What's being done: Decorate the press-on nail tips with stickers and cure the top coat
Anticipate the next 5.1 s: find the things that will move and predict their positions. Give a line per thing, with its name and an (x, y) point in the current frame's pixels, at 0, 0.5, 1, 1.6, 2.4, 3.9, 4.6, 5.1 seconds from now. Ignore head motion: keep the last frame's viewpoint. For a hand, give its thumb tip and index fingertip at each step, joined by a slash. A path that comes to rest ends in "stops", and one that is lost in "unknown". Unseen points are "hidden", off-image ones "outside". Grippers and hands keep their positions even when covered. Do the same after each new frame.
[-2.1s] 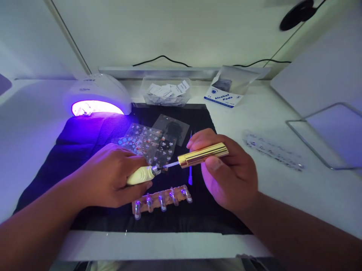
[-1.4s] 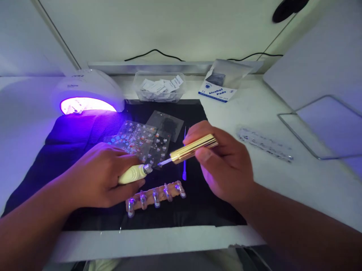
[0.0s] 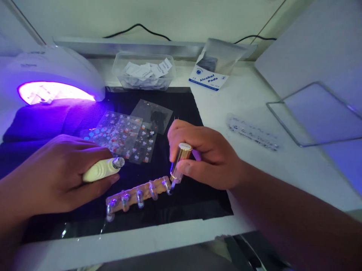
cream gel polish bottle: (102, 169) (101, 170) (101, 169) (106, 166) (119, 171) (108, 162) stops
gold polish cap with brush: (180, 160) (175, 157) (175, 149) (186, 137) (166, 144) (154, 161) (150, 168) (152, 162)
left hand: (114, 170)/(101, 176) (114, 169)/(99, 176) (114, 170)/(99, 177) (114, 166)/(95, 175) (124, 176)/(108, 178) (113, 168)/(92, 173) stops
right hand: (171, 160)/(183, 167) (169, 157)/(175, 162) (170, 148)/(176, 155) (182, 134)/(177, 138) (167, 145)/(154, 141) (147, 160)/(151, 169) (141, 170)/(148, 177) (144, 163)/(149, 169)

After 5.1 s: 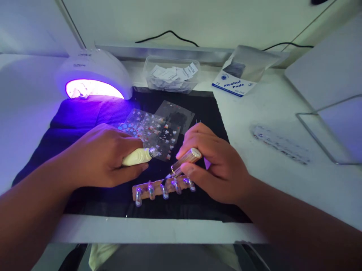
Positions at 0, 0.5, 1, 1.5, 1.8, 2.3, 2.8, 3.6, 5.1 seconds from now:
cream gel polish bottle: (138, 157) (138, 157) (137, 157) (138, 157) (141, 160) (143, 161) (138, 157) (132, 136) (133, 137)
gold polish cap with brush: (186, 160) (190, 157) (192, 157) (200, 151) (212, 138) (192, 146) (197, 136) (167, 163) (167, 160)
left hand: (143, 162)/(125, 164) (143, 162)/(125, 164) (144, 161)/(126, 163) (145, 161)/(125, 163) (145, 164)/(128, 164) (147, 166)/(131, 167) (142, 164)/(127, 164) (136, 144)/(126, 146) (136, 146)/(127, 147)
right hand: (179, 161)/(183, 167) (185, 156)/(186, 163) (187, 156)/(187, 162) (196, 148)/(191, 152) (215, 138)/(200, 136) (188, 147)/(182, 145) (191, 131)/(188, 139) (158, 165)/(166, 171) (162, 158)/(165, 165)

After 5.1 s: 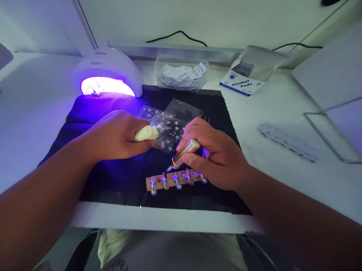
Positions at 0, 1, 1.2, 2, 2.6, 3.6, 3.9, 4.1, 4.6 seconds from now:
cream gel polish bottle: (147, 133) (147, 142) (142, 153) (139, 155) (139, 156) (130, 149) stops
gold polish cap with brush: (186, 153) (232, 126) (232, 132) (199, 136) (194, 137) (175, 156) (174, 169) (175, 158) (176, 161)
left hand: (151, 141)/(141, 142) (154, 150)/(137, 151) (148, 161)/(137, 162) (144, 162)/(135, 164) (145, 159)/(142, 156) (135, 155)/(129, 153) (135, 154)/(128, 152) (135, 154)/(129, 152) (135, 154)/(126, 152)
right hand: (181, 151)/(183, 158) (240, 125)/(220, 124) (237, 132)/(217, 126) (196, 139)/(189, 133) (188, 137)/(185, 136) (169, 158)/(171, 162) (166, 172)/(170, 172) (168, 159)/(170, 161) (168, 163)/(170, 163)

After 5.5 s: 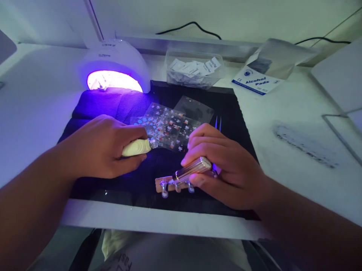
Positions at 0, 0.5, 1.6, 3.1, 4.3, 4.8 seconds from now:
cream gel polish bottle: (137, 148) (137, 147) (138, 148) (153, 156) (151, 125) (74, 110)
gold polish cap with brush: (193, 169) (194, 162) (201, 169) (219, 139) hidden (48, 88)
left hand: (142, 153)/(133, 152) (142, 153)/(134, 151) (143, 153)/(135, 151) (157, 164)/(148, 162) (167, 131)/(160, 133) (90, 114)/(85, 116)
right hand: (186, 172)/(186, 172) (188, 164)/(187, 165) (190, 171)/(190, 170) (209, 138)/(203, 140) (167, 104)/(166, 102) (255, 122)/(242, 115)

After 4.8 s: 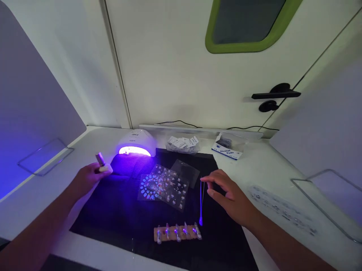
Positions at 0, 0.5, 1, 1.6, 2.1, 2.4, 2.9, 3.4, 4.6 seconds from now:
cream gel polish bottle: (106, 169) (91, 169) stops
gold polish cap with brush: (100, 159) (84, 160) (86, 162) stops
wooden holder strip with press-on nail tips: (177, 233) (177, 233) (177, 233) (171, 234) (123, 167) (131, 155) (132, 153) hidden hidden
left hand: (112, 171)/(108, 171) (92, 171)/(89, 169) (132, 251)/(134, 225) (151, 243)/(151, 239) (116, 176)/(111, 174) (129, 162)/(126, 158) (131, 155)/(128, 153) (133, 141)/(129, 135) (139, 133)/(138, 126)
right hand: (206, 186)/(199, 181) (210, 195)/(201, 190) (211, 196)/(200, 192) (211, 195)/(200, 191) (213, 198)/(201, 193) (216, 203)/(202, 200) (216, 205)/(202, 203) (215, 202)/(203, 202) (218, 203)/(206, 202)

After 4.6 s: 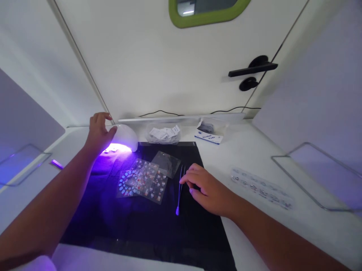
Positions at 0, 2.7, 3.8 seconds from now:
left hand: (115, 127)/(112, 120) (127, 172)/(125, 176) (126, 171)/(133, 170)
right hand: (194, 187)/(181, 188) (187, 187)/(178, 191) (187, 184)/(177, 186)

